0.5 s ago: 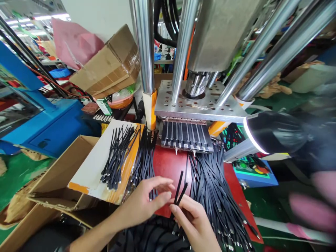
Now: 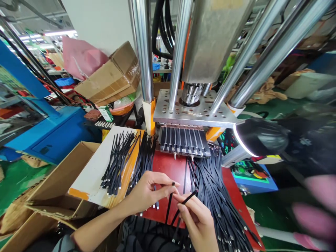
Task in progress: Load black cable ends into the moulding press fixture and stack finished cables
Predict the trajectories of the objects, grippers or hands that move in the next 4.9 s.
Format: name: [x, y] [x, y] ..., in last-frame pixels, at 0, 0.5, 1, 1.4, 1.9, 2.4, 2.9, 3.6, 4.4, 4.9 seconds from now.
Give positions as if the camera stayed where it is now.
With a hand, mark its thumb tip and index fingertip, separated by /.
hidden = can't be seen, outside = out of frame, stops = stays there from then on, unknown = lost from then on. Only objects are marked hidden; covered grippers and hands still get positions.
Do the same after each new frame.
flat black cable: [169, 206] [167, 207] [174, 164] [168, 141] [171, 141] hidden hidden hidden hidden hidden
flat black cable: [178, 211] [172, 212] [176, 164] [172, 141] [175, 142] hidden hidden hidden hidden hidden
left hand: [178, 188]/[179, 194] [179, 188]/[175, 192] [169, 135]/[168, 137] [163, 147]/[168, 138] [166, 158]/[170, 146] [171, 162]/[171, 144] [171, 141]/[171, 131] [171, 125]/[172, 127] [147, 167]/[141, 173] [145, 167]/[142, 172]
right hand: [179, 204]/[171, 196] [172, 196]/[171, 208] [167, 169]/[174, 179] [164, 130]/[170, 136] [167, 131]/[169, 131] [179, 136]/[172, 134] [177, 134]/[171, 127] [177, 132]/[172, 128] [202, 190]/[205, 201] [211, 197]/[212, 208]

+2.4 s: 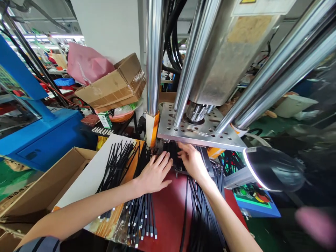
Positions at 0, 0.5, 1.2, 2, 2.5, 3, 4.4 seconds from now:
flat black cable: hidden hidden hidden hidden hidden [150, 204] [185, 247]
left hand: [172, 181]/[172, 160] [173, 157]/[173, 146] [173, 139]/[174, 141] [144, 184]/[138, 190] [143, 184]/[139, 190] [160, 202]/[155, 213] [198, 218]/[195, 222]
right hand: [181, 153]/[173, 149] [179, 150]/[173, 141] [179, 148]/[174, 143] [204, 217]/[207, 229] [219, 233]/[220, 245] unknown

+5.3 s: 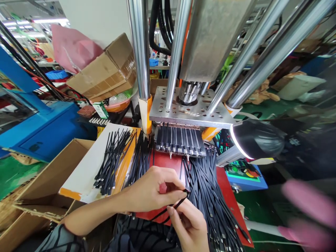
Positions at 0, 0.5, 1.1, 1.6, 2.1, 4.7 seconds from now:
flat black cable: [164, 211] [180, 164] [173, 141] hidden hidden hidden
flat black cable: [170, 216] [183, 165] [177, 143] hidden hidden hidden
left hand: [187, 194]/[187, 196] [170, 133]/[170, 134] [170, 150]/[175, 147] [176, 158]/[177, 146] [179, 141]/[176, 131] [170, 217]/[162, 223]
right hand: [170, 204]/[169, 216] [173, 171]/[184, 183] [171, 131]/[176, 137] [178, 131]/[177, 131] [181, 132]/[176, 128] unknown

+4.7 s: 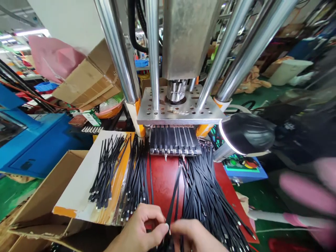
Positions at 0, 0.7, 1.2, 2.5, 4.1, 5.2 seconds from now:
flat black cable: [170, 211] [170, 213] [168, 222] [181, 172] hidden hidden
flat black cable: [173, 203] [175, 216] [174, 211] [185, 173] hidden hidden
left hand: [168, 225]/[161, 234] [179, 195]/[177, 205] [172, 206]/[174, 198] [172, 140]/[169, 145] [181, 144]/[180, 132] [138, 170]/[134, 177]

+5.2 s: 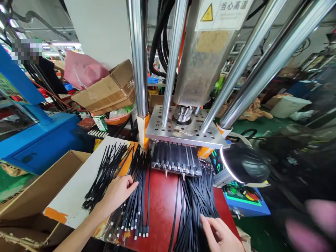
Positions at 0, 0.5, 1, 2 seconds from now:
flat black cable: hidden [142, 191] [167, 233] [164, 238]
flat black cable: hidden hidden [171, 228] [171, 247]
left hand: [136, 182]/[131, 189] [147, 192]/[142, 204] [166, 247]/outside [186, 220]/[179, 229]

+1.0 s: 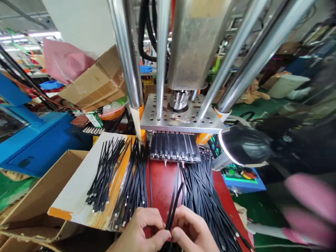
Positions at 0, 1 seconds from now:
flat black cable: [169, 218] [166, 225]
flat black cable: [173, 213] [174, 232]
left hand: [169, 231]/[160, 241] [186, 207]/[180, 214]
right hand: [170, 220]/[168, 227] [173, 210]/[171, 222]

